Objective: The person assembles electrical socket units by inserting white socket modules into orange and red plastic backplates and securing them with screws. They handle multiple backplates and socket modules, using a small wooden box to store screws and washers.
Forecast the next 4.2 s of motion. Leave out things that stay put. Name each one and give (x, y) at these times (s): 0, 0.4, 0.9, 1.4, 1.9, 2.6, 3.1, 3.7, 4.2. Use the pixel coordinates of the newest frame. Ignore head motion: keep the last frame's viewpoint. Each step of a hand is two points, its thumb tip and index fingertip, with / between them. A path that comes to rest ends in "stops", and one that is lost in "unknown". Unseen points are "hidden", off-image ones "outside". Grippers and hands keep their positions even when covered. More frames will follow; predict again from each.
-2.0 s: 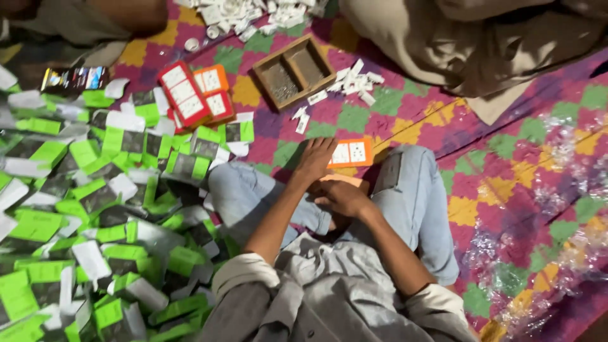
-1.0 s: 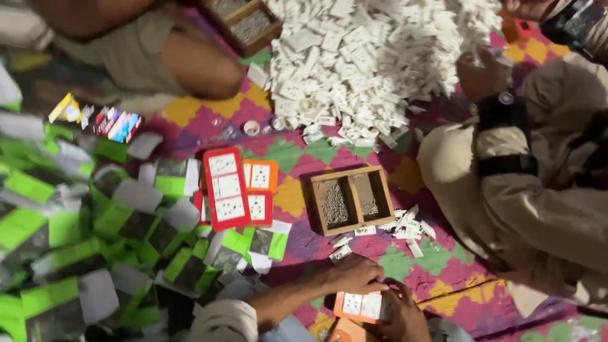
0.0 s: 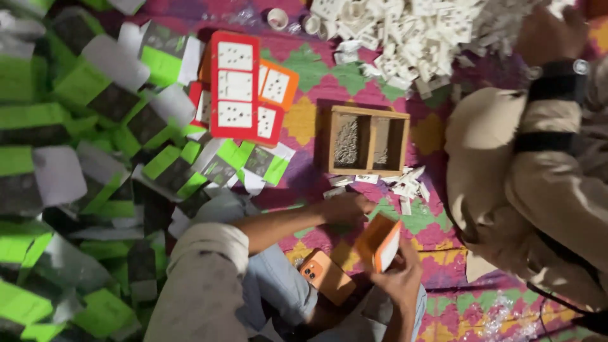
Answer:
orange socket board with white modules: (380, 243) (296, 102) (247, 90) (252, 89) stops
red three-slot faceplate: hidden hidden (532, 94) (532, 94) (372, 168) (376, 166) (375, 168) (358, 259) (345, 247)
small wooden back box: hidden hidden hidden hidden (377, 159) (379, 156) (379, 154) (381, 236) (376, 227)
left hand: (367, 221)/(366, 216) (361, 223)/(365, 211) (359, 224)/(359, 210) (346, 236)/(356, 226) (344, 223)/(353, 216) (351, 227)/(355, 218) (350, 227)/(353, 222) (362, 191)/(368, 217) (365, 204)/(366, 216)
right hand: (364, 265)/(390, 232) (275, 130)/(306, 119) (225, 139)/(273, 105) (319, 208)/(327, 197) (348, 195)/(371, 160) (342, 196)/(376, 158) (360, 170)/(403, 168) (373, 268)/(384, 242) (353, 259)/(363, 234)

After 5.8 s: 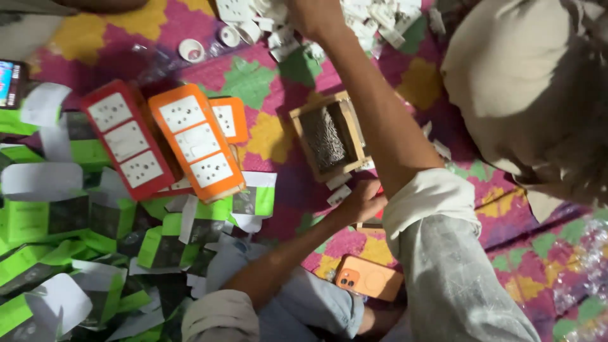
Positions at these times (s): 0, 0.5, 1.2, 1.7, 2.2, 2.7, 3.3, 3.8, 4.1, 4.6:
red three-slot faceplate: (378, 204) (404, 202) (381, 204) (395, 194) (400, 204) (407, 205) (401, 206) (402, 204) (402, 207) (398, 209)
white socket module: hidden hidden (397, 210) (373, 192) (383, 196) (391, 199) (387, 199) (384, 201) (383, 203) (381, 205)
left hand: (390, 195)/(394, 193) (396, 187)/(398, 192) (341, 168)/(363, 176) (361, 172)/(378, 177) (383, 203)/(384, 185) (391, 214)/(396, 187) (382, 207)/(386, 189) (383, 207)/(386, 195) (388, 207)/(390, 191) (384, 212)/(389, 193)

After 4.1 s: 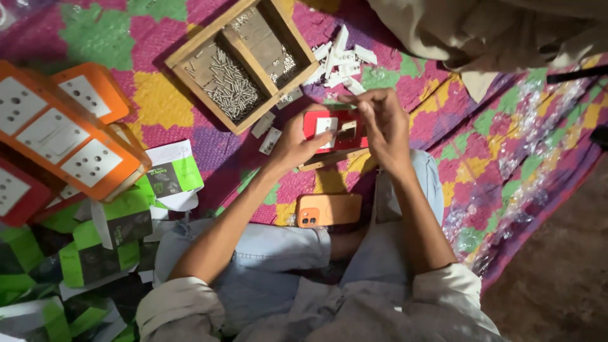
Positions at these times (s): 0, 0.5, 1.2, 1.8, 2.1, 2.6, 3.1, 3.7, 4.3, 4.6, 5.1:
red three-slot faceplate: (346, 129) (339, 133) (342, 127) (343, 131) (343, 126) (352, 109) (346, 115) (190, 23) (218, 32) (226, 30) (257, 35)
white socket module: (326, 131) (322, 135) (324, 131) (326, 134) (324, 131) (323, 113) (316, 118) (218, 63) (238, 67) (245, 69) (267, 74)
left hand: (332, 134)/(330, 116) (328, 141)/(328, 120) (330, 136)/(330, 115) (329, 137)/(332, 114) (330, 133)/(330, 112) (332, 140)/(319, 96) (343, 149)/(314, 100) (172, 65)/(229, 39) (184, 57)/(253, 39) (193, 59)/(259, 42) (223, 60)/(286, 52)
right hand: (363, 100)/(361, 98) (328, 135)/(332, 129) (328, 131)/(334, 124) (324, 135)/(336, 126) (346, 109)/(367, 93) (391, 95)/(387, 97) (387, 100)/(385, 102) (284, 58)/(272, 53) (286, 54)/(283, 51) (281, 54)/(281, 47) (321, 56)/(325, 56)

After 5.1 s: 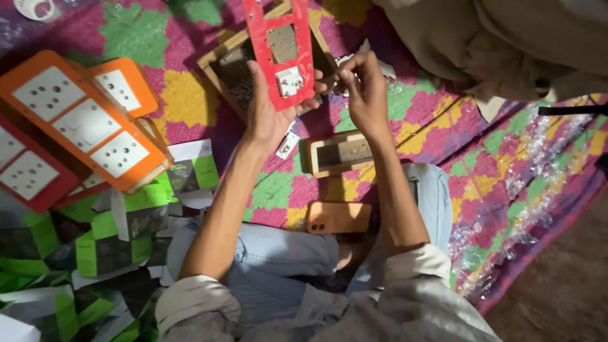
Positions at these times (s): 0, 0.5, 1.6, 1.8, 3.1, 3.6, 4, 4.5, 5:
red three-slot faceplate: (282, 44) (322, 73) (330, 81) (330, 82) (329, 82) (319, 78) (312, 74) stops
white socket module: (289, 81) (318, 109) (324, 116) (324, 117) (324, 117) (318, 113) (313, 109) stops
left hand: (248, 65)/(308, 61) (287, 82)/(333, 97) (295, 90)/(336, 98) (295, 89)/(336, 98) (294, 89)/(337, 93) (283, 86)/(334, 92) (276, 84)/(325, 86) stops
right hand: (341, 67)/(345, 68) (354, 123)/(352, 113) (338, 119)/(342, 113) (337, 119)/(343, 115) (336, 119)/(342, 113) (319, 138)/(336, 110) (321, 135)/(333, 106) (320, 134)/(327, 118) (324, 131)/(335, 120)

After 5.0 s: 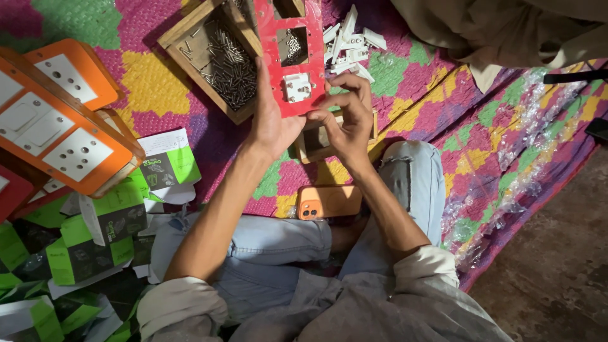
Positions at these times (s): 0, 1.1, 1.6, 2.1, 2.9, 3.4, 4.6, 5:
red three-slot faceplate: (292, 47) (285, 49) (286, 50) (288, 50) (290, 48) (300, 45) (197, 6) (205, 6)
white socket module: (296, 87) (292, 89) (291, 91) (293, 90) (295, 88) (318, 91) (225, 48) (231, 51)
left hand: (252, 61)/(309, 61) (246, 59)/(310, 68) (245, 62)/(310, 65) (248, 60)/(310, 68) (254, 63)/(313, 68) (323, 96)/(302, 67) (234, 40)/(195, 8) (241, 43)/(206, 17)
right hand: (310, 111)/(322, 99) (305, 114)/(315, 100) (309, 115)/(316, 95) (309, 112)/(321, 92) (305, 111)/(323, 97) (334, 100)/(332, 75) (256, 84)/(250, 74) (258, 82)/(256, 67)

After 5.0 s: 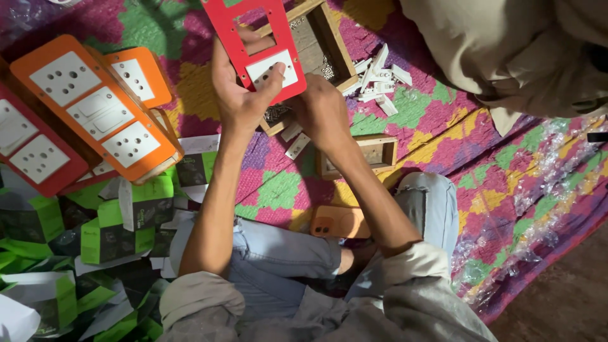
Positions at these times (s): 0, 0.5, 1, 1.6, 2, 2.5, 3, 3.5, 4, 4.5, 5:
red three-slot faceplate: (257, 32) (262, 36) (265, 36) (271, 39) (283, 44) (295, 50) (307, 56) (355, 80) (343, 138) (342, 162) (236, 77)
white socket module: (272, 72) (276, 75) (277, 74) (282, 77) (291, 81) (298, 87) (309, 93) (354, 119) (367, 160) (369, 170) (217, 47)
small metal screw: hidden (311, 96) (319, 99) (322, 101) (314, 85) (315, 89) hidden hidden hidden hidden hidden
left hand: (282, 66)/(256, 42) (286, 68)/(263, 40) (288, 69)/(264, 43) (293, 72)/(272, 46) (303, 78)/(281, 51) (310, 83)/(292, 56) (316, 89)/(304, 64) (351, 133)/(323, 67) (359, 189)/(378, 150) (366, 199)/(373, 153) (186, 54)/(232, 28)
right hand: (290, 102)/(290, 89) (311, 96)/(320, 87) (327, 96)/(331, 92) (330, 101)/(334, 90) (321, 85)/(323, 79) (321, 90)/(326, 85) (324, 91)/(334, 87) (376, 119)/(371, 119) (382, 146)/(381, 137) (387, 150)/(390, 141) (314, 82)/(308, 76)

